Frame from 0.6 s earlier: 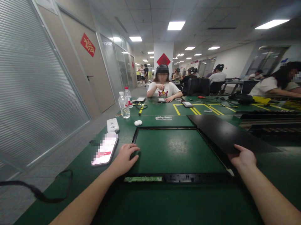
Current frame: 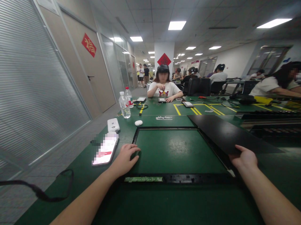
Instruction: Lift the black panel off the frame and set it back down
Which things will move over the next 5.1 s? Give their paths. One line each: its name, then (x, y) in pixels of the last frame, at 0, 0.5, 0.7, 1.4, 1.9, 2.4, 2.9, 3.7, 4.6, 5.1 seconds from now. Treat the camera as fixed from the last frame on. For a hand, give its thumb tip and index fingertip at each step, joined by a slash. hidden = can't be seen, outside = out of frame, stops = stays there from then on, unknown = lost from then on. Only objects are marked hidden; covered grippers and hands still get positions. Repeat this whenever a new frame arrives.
black flat panel: (228, 133) (229, 132) (228, 131) (208, 137) (191, 141) (176, 144) (165, 144) (166, 146) (170, 148) (170, 148)
left hand: (139, 157)/(142, 152) (137, 156)/(141, 152) (137, 156)/(141, 152) (135, 144)/(131, 137) (134, 144)/(134, 139) (131, 143)/(134, 136) (128, 141)/(128, 135) (132, 143)/(127, 139) (138, 146)/(132, 143) (137, 147)/(135, 142)

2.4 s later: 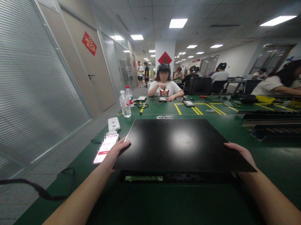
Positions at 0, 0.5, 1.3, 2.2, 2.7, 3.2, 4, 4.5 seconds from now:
black flat panel: (176, 143) (166, 144) (167, 145) (171, 147) stops
left hand: (132, 142)/(134, 135) (128, 140)/(129, 134) (132, 142)/(127, 138) (139, 145)/(133, 142) (138, 147)/(135, 141) stops
right hand: (222, 146)/(222, 144) (213, 148)/(210, 141) (217, 145)/(214, 140) (217, 145)/(215, 143) (215, 145)/(214, 144) (215, 145)/(214, 145) (215, 146)/(213, 147) (215, 147)/(213, 149)

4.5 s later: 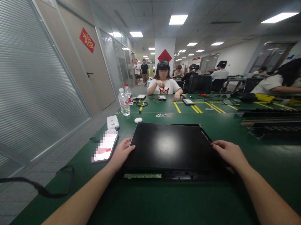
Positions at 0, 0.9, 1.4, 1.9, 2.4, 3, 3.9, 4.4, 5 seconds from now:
left hand: (137, 145)/(134, 140) (136, 143)/(133, 139) (137, 149)/(135, 146) (136, 150)/(135, 145) (136, 149)/(134, 144) (136, 150)/(134, 145) (137, 152)/(134, 146) (139, 157)/(141, 148) (135, 172)/(145, 161)

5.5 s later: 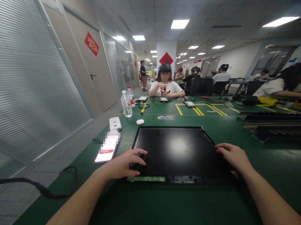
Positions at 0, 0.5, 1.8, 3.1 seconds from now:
left hand: (137, 175)/(146, 168) (138, 155)/(140, 144) (136, 144)/(131, 137) (135, 147)/(138, 139)

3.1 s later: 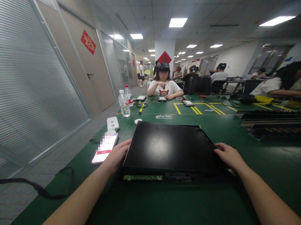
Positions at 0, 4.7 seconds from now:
left hand: (133, 147)/(136, 139) (143, 153)/(146, 150)

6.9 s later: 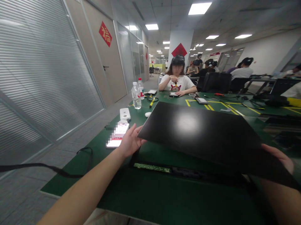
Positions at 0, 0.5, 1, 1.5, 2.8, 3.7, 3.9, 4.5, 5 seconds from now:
black flat panel: (205, 133) (187, 138) (175, 134) (176, 136) (181, 141) stops
left hand: (139, 123)/(149, 126) (139, 129)/(143, 122) (140, 128)/(141, 121) (143, 131)/(144, 124) (147, 135)/(148, 128) (147, 133)/(149, 126) (147, 131)/(148, 126) (147, 134)/(147, 129) (146, 134)/(147, 128)
right hand: (256, 148)/(260, 146) (233, 147)/(230, 144) (232, 145)/(228, 140) (233, 145)/(231, 143) (231, 146)/(230, 148) (228, 147)/(229, 150) stops

